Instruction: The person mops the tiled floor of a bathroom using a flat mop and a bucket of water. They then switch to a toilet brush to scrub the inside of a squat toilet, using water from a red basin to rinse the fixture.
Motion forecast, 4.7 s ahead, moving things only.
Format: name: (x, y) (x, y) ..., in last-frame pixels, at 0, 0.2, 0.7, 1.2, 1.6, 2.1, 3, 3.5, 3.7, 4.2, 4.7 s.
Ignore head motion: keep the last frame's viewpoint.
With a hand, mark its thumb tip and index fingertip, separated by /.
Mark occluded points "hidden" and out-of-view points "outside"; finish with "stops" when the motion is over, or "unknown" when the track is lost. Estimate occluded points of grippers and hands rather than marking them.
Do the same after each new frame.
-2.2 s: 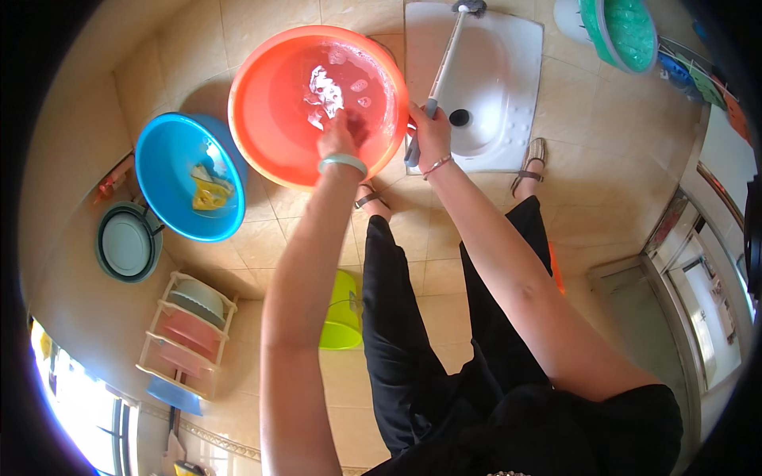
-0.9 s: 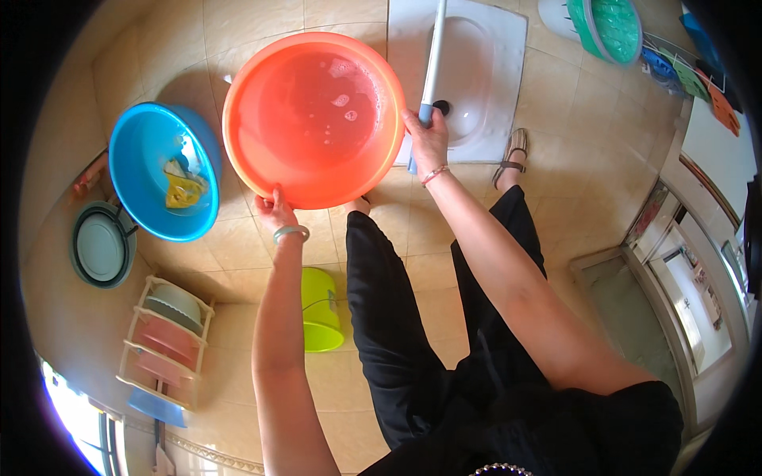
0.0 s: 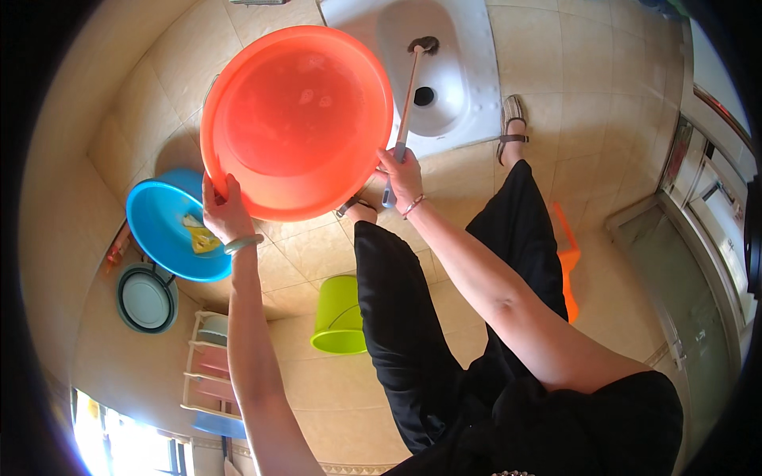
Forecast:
red plastic basin: (296, 123) (306, 116) (314, 106) (318, 100) (324, 92) (317, 89) (320, 82) (323, 81) (322, 83) (309, 89) (304, 91)
long-handled white toilet brush: (407, 111) (413, 105) (418, 107) (423, 101) (419, 99) (441, 101) (425, 110) (434, 101) (435, 107) (427, 134) (405, 101)
left hand: (231, 175)/(211, 171) (244, 172)/(212, 159) (253, 160)/(217, 135) (335, 204)/(365, 182) (332, 185)/(344, 163) (323, 179)/(336, 161) (321, 168)/(344, 152) (327, 167)/(347, 151) (325, 168)/(347, 152) (317, 176)/(339, 158) (315, 180)/(337, 157)
right hand: (380, 147)/(388, 153) (384, 142)/(395, 147) (384, 133)/(391, 140) (388, 131)/(388, 133) (399, 128)/(397, 133) (451, 155)/(455, 153) (428, 142)/(425, 144) (439, 143)/(440, 137) (443, 148)/(442, 138) (450, 173)/(445, 161) (427, 144)/(420, 130)

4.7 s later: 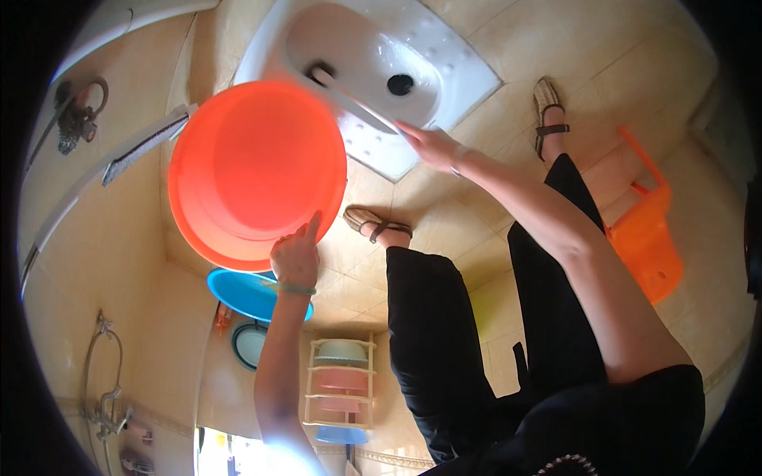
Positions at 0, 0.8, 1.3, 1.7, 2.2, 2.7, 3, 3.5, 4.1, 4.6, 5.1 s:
red plastic basin: (257, 174) (259, 170) (258, 176) (256, 178) (257, 173) (259, 166) (263, 161) (264, 158) (261, 172) (258, 175) (261, 167)
long-handled white toilet brush: (368, 109) (364, 96) (369, 98) (413, 132) (406, 130) (398, 122) (360, 114) (361, 68) (414, 89) (432, 93) (444, 100)
right hand: (416, 141)/(404, 128) (411, 129)/(399, 110) (416, 127)/(403, 113) (451, 159)/(437, 141) (446, 160)/(433, 140) (440, 157)/(429, 135) (404, 144)/(395, 122) (411, 109)/(403, 92) (453, 126)/(446, 109) (474, 132)/(466, 115) (478, 139)/(473, 122)

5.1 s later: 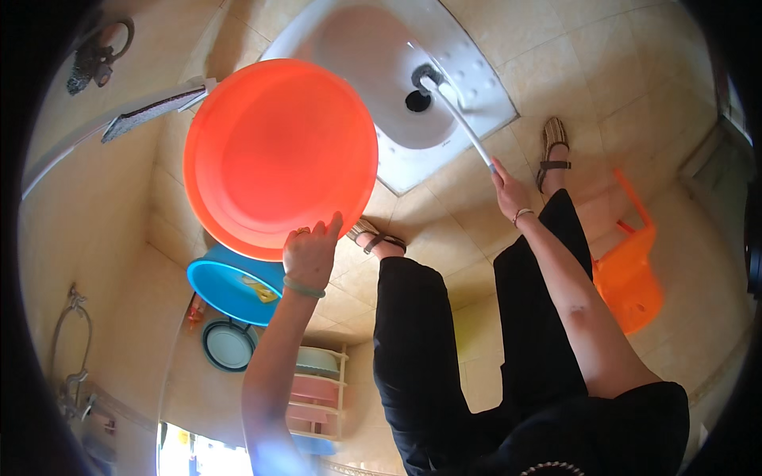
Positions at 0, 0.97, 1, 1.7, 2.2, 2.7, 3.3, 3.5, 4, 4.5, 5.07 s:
long-handled white toilet brush: (462, 125) (403, 157) (414, 161) (393, 114) (384, 106) (413, 89) (506, 114) (473, 75) (487, 49) (504, 79) (468, 39)
left hand: (322, 240)/(335, 212) (322, 236)/(348, 200) (323, 237)/(349, 201) (331, 230)/(353, 194) (324, 233)/(354, 196) (320, 239)/(349, 202) (320, 231)/(344, 197) (322, 229)/(344, 193) (323, 224)/(344, 186) stops
right hand: (489, 166)/(486, 149) (428, 185)/(425, 169) (439, 193)/(436, 178) (421, 139)/(417, 124) (420, 143)/(417, 124) (434, 133)/(434, 115) (548, 179)/(545, 154) (521, 129)/(515, 105) (525, 98)/(521, 79) (550, 131)/(542, 106) (527, 90)/(512, 63)

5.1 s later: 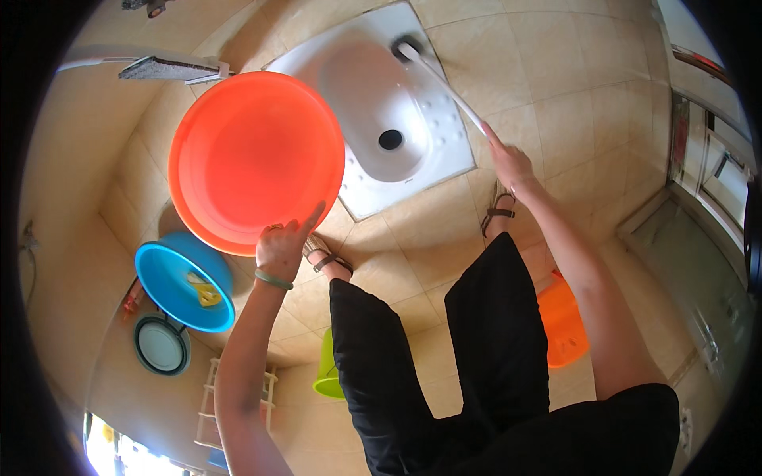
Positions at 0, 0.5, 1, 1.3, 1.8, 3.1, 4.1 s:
red plastic basin: (257, 163) (254, 165) (252, 167) (255, 164) (253, 169) (254, 171) (246, 177)
long-handled white toilet brush: (452, 95) (447, 87) (444, 81) (342, 104) (413, 114) (457, 202) (485, 211)
left hand: (290, 234)/(318, 201) (293, 236)/(317, 203) (294, 236)/(315, 202) (291, 236)/(315, 203) (286, 238)/(312, 207) (284, 236)/(312, 207) (274, 243)/(298, 209)
right hand: (492, 147)/(484, 122) (517, 132)/(488, 107) (482, 131)/(473, 110) (386, 137)/(374, 114) (477, 147)/(449, 125) (492, 254)/(490, 234) (511, 246)/(509, 231)

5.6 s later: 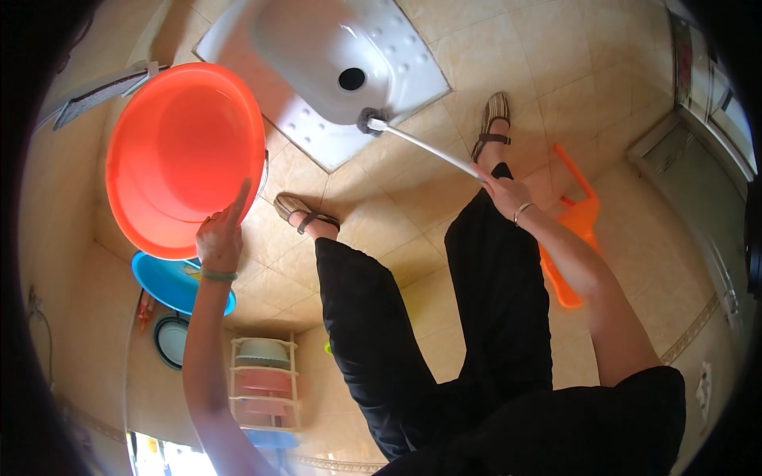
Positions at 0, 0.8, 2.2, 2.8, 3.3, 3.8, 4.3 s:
red plastic basin: (186, 161) (186, 165) (188, 163) (189, 151) (201, 139) (212, 131) (222, 122)
long-handled white toilet brush: (431, 150) (405, 146) (294, 80) (365, 69) (365, 143) (356, 153) (370, 126)
left hand: (229, 223)/(244, 180) (230, 226)/(243, 185) (235, 223)/(250, 183) (241, 215)/(258, 174) (251, 208)/(273, 168) (258, 206)/(279, 168) (262, 207)/(288, 172)
right hand: (489, 183)/(478, 164) (470, 174)/(451, 155) (354, 92)/(342, 79) (408, 115)/(396, 93) (390, 168)/(377, 149) (386, 192)/(378, 172) (392, 151)/(392, 139)

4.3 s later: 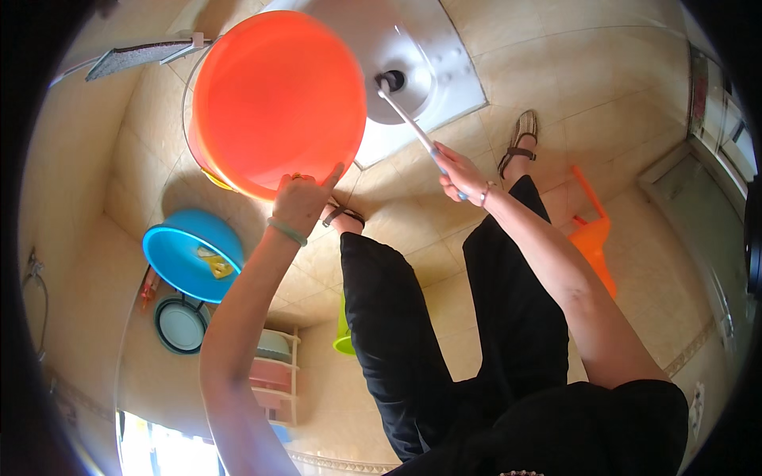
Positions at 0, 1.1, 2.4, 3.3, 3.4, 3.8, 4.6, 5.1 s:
red plastic basin: (279, 105) (288, 102) (243, 140) (242, 134) (243, 137) (243, 140) (239, 156) (246, 185)
long-handled white toilet brush: (417, 130) (443, 113) (396, 134) (389, 135) (411, 133) (386, 129) (433, 80) (416, 113)
left hand: (308, 193)/(339, 162) (313, 193)/(340, 165) (302, 194)/(315, 159) (298, 196)/(315, 158) (298, 195)/(315, 158) (302, 196)/(315, 158) (300, 197)/(305, 160) (305, 220)/(307, 198)
right hand: (437, 155)/(433, 144) (469, 137)/(458, 120) (430, 146)/(422, 136) (417, 156)/(403, 142) (445, 143)/(431, 130) (407, 150)/(400, 141) (457, 100)/(452, 92) (446, 125)/(432, 111)

